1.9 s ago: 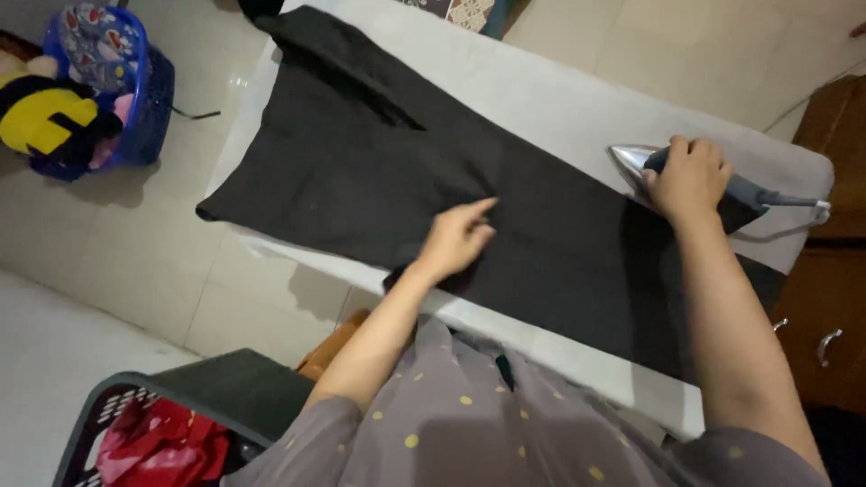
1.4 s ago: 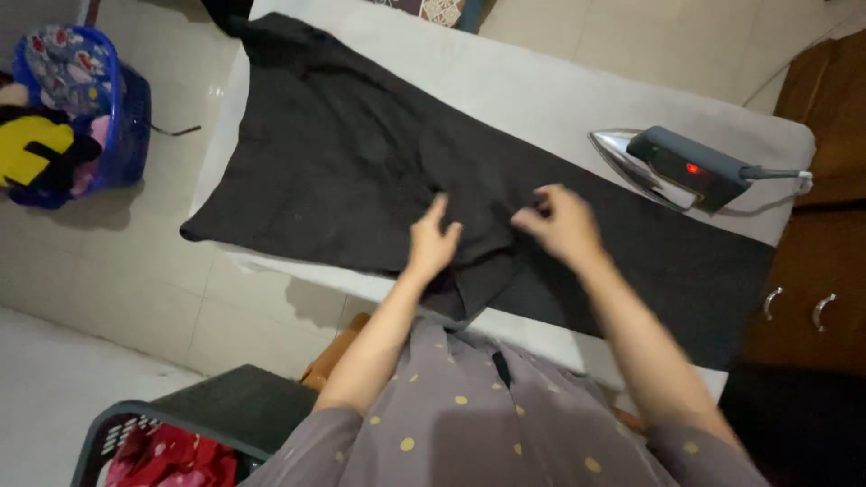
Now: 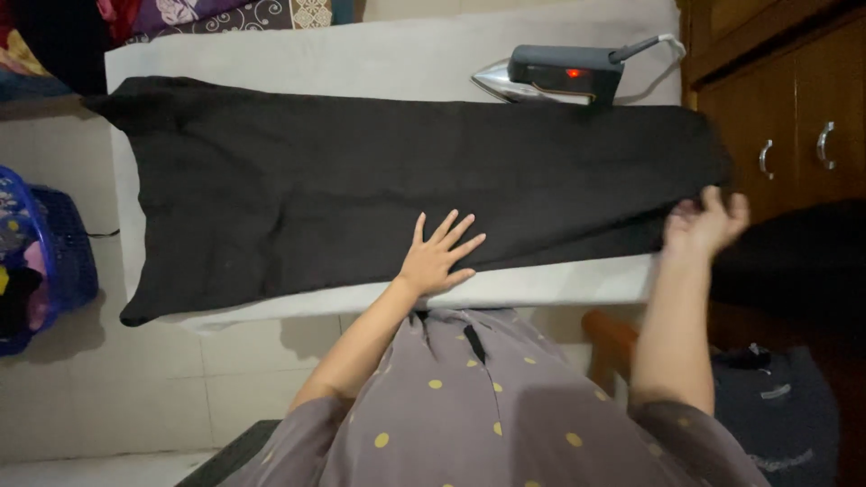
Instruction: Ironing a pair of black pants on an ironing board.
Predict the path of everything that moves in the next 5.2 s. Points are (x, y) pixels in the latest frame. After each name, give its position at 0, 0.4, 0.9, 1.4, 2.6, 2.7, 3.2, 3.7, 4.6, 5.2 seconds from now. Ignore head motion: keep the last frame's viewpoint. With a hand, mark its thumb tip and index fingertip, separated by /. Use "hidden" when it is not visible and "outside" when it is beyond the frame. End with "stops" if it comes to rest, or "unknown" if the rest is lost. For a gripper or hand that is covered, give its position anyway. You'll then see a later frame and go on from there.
gray and silver clothes iron: (555, 77) (555, 77) (562, 64) (343, 192) (196, 179) (196, 179) (196, 179) (196, 179) (185, 132) (169, 101)
black pants: (406, 189) (366, 195) (366, 195) (366, 195) (363, 198) (364, 195) (349, 199) (343, 205) (311, 186) (311, 186)
left hand: (474, 274)/(483, 236) (470, 281)/(472, 260) (288, 257)/(288, 250) (220, 271)/(185, 257) (153, 85)/(159, 84) (153, 83)/(154, 74) (113, 77)/(117, 88) (119, 105)/(114, 94) (160, 128)/(155, 132) (166, 122)/(132, 97)
right hand: (710, 190)/(741, 192) (619, 102)/(628, 92) (505, 60)/(536, 37) (269, 196)/(299, 167) (259, 111)/(271, 103) (262, 92)/(258, 78) (264, 85)/(264, 81) (272, 114)/(284, 115) (223, 146)/(259, 119) (199, 111)/(230, 89)

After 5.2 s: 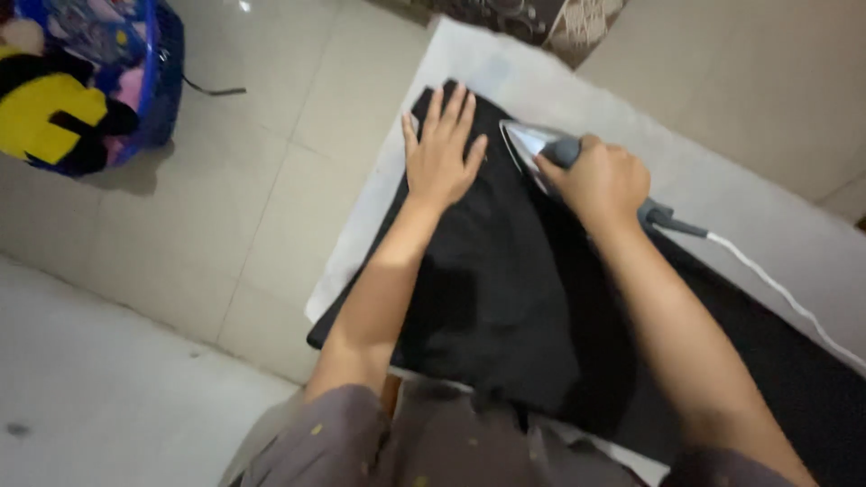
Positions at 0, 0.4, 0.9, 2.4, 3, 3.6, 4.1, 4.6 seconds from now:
gray and silver clothes iron: (568, 172) (570, 181) (623, 211) (543, 79) (491, 183) (453, 183) (446, 179) (537, 245)
left hand: (483, 141)/(470, 96) (480, 139)/(466, 95) (477, 139)/(471, 96) (441, 164)/(423, 144) (420, 160)/(413, 142) (400, 188)/(395, 198) (389, 192)/(386, 200) (434, 183)/(421, 147)
right hand: (537, 161)/(582, 157) (542, 167)/(586, 165) (594, 196)/(639, 194) (518, 84)/(568, 57) (474, 175)/(515, 164) (433, 179)/(471, 163) (420, 159)/(455, 140) (507, 229)/(547, 214)

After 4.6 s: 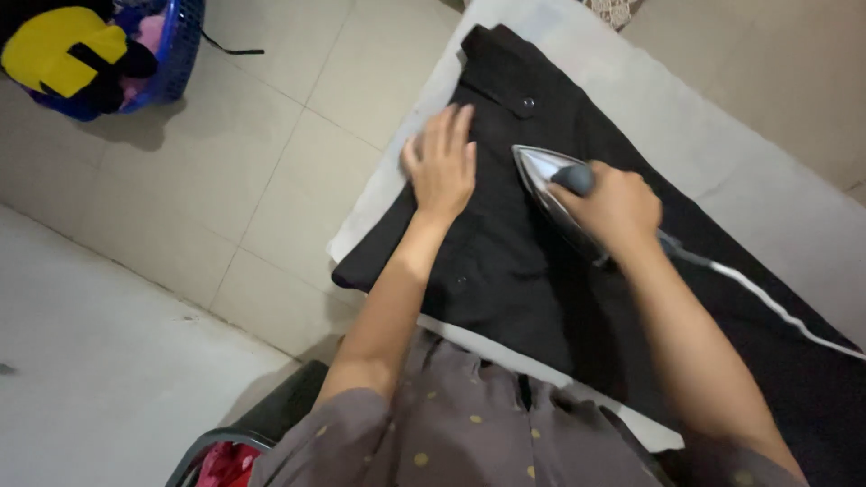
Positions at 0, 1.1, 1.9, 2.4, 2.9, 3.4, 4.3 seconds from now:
gray and silver clothes iron: (579, 200) (701, 206) (678, 265) (586, 211) (455, 273) (443, 280) (471, 245)
black pants: (589, 271) (589, 271) (589, 271) (589, 271) (612, 297) stops
left hand: (472, 144)/(464, 107) (523, 118)/(538, 77) (496, 225)/(493, 182) (434, 309)/(405, 278) (374, 286)/(365, 277) (361, 303)/(355, 289) (376, 286)/(367, 281)
right hand: (543, 191)/(580, 181) (674, 188)/(717, 192) (650, 255)/(684, 253) (546, 225)/(583, 203) (447, 317)/(453, 292) (433, 321)/(434, 294) (435, 253)/(465, 228)

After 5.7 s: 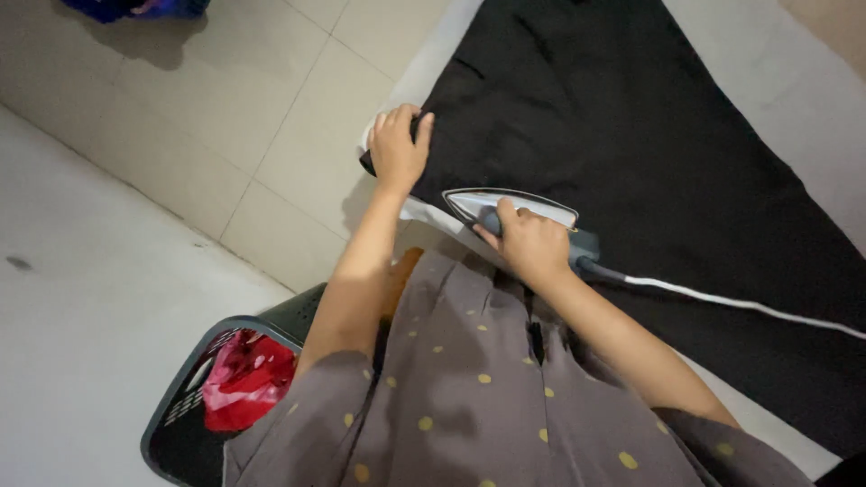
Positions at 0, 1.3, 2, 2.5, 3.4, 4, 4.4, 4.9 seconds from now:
gray and silver clothes iron: (521, 226) (583, 230) (667, 217) (680, 191) (615, 297) (625, 289) (689, 319) (704, 338)
left hand: (429, 117)/(416, 116) (438, 69)/(428, 71) (440, 59)/(432, 65) (452, 62)/(448, 57) (510, 211)/(514, 173) (516, 210)/(518, 159) (522, 250)/(531, 240) (540, 256)/(538, 246)
right hand: (477, 231)/(509, 215) (553, 210)/(590, 205) (643, 188)/(682, 197) (662, 172)/(704, 180) (573, 306)/(603, 295) (582, 283)/(619, 279) (649, 315)/(684, 306) (673, 314)/(701, 315)

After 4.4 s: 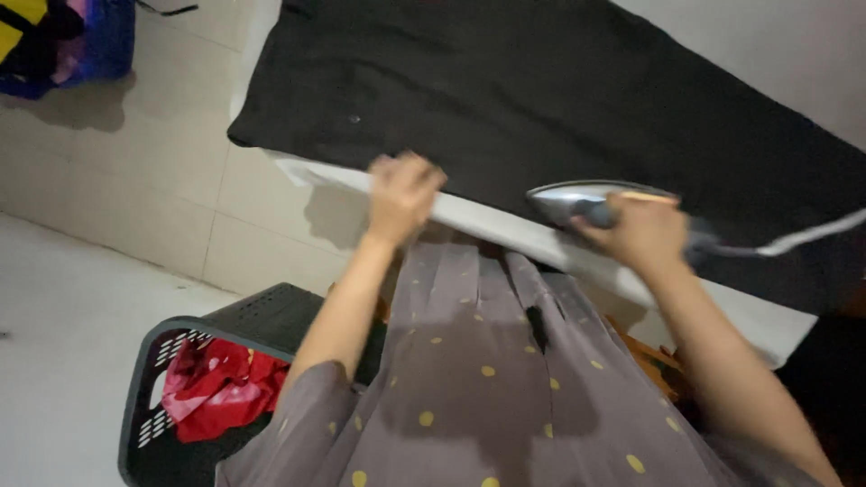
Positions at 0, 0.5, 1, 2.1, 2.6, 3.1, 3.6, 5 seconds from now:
gray and silver clothes iron: (616, 221) (628, 233) (636, 190) (632, 157) (478, 86) (570, 140) (709, 170) (599, 21)
left hand: (434, 189)/(438, 177) (455, 192)/(450, 183) (466, 124)/(457, 75) (366, 56)/(348, 9) (349, 40)/outside (417, 11)/outside outside outside
right hand: (576, 226)/(610, 209) (590, 217)/(622, 213) (623, 166)/(667, 165) (616, 131)/(655, 134) (440, 81)/(476, 64) (542, 126)/(577, 123) (690, 150)/(719, 165) (547, 24)/(580, 0)

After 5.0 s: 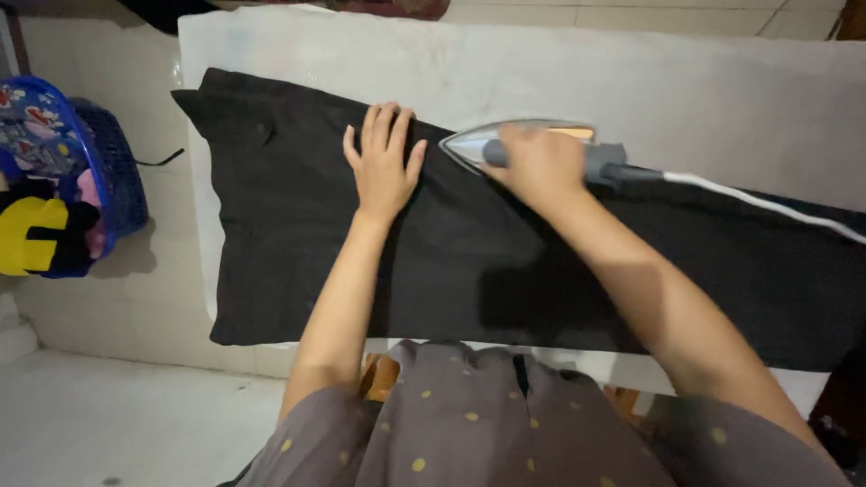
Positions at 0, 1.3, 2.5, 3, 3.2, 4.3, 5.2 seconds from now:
gray and silver clothes iron: (530, 153) (637, 213) outside (851, 298) (757, 302) (780, 246) (783, 295)
black pants: (480, 237) (480, 237) (578, 228) (582, 249) (594, 255) (637, 270) (637, 270)
left hand: (422, 144)/(405, 113) (541, 220)/(540, 173) (602, 312)/(641, 299) (553, 284)/(567, 270) (571, 285)/(580, 255) (690, 239)/(709, 203) (629, 254)/(627, 217)
right hand: (483, 170)/(506, 142) (604, 204)/(645, 198) (841, 283)/outside (812, 297)/(852, 286) (711, 314)/(742, 295) (756, 227)/(808, 220) (732, 293)/(766, 276)

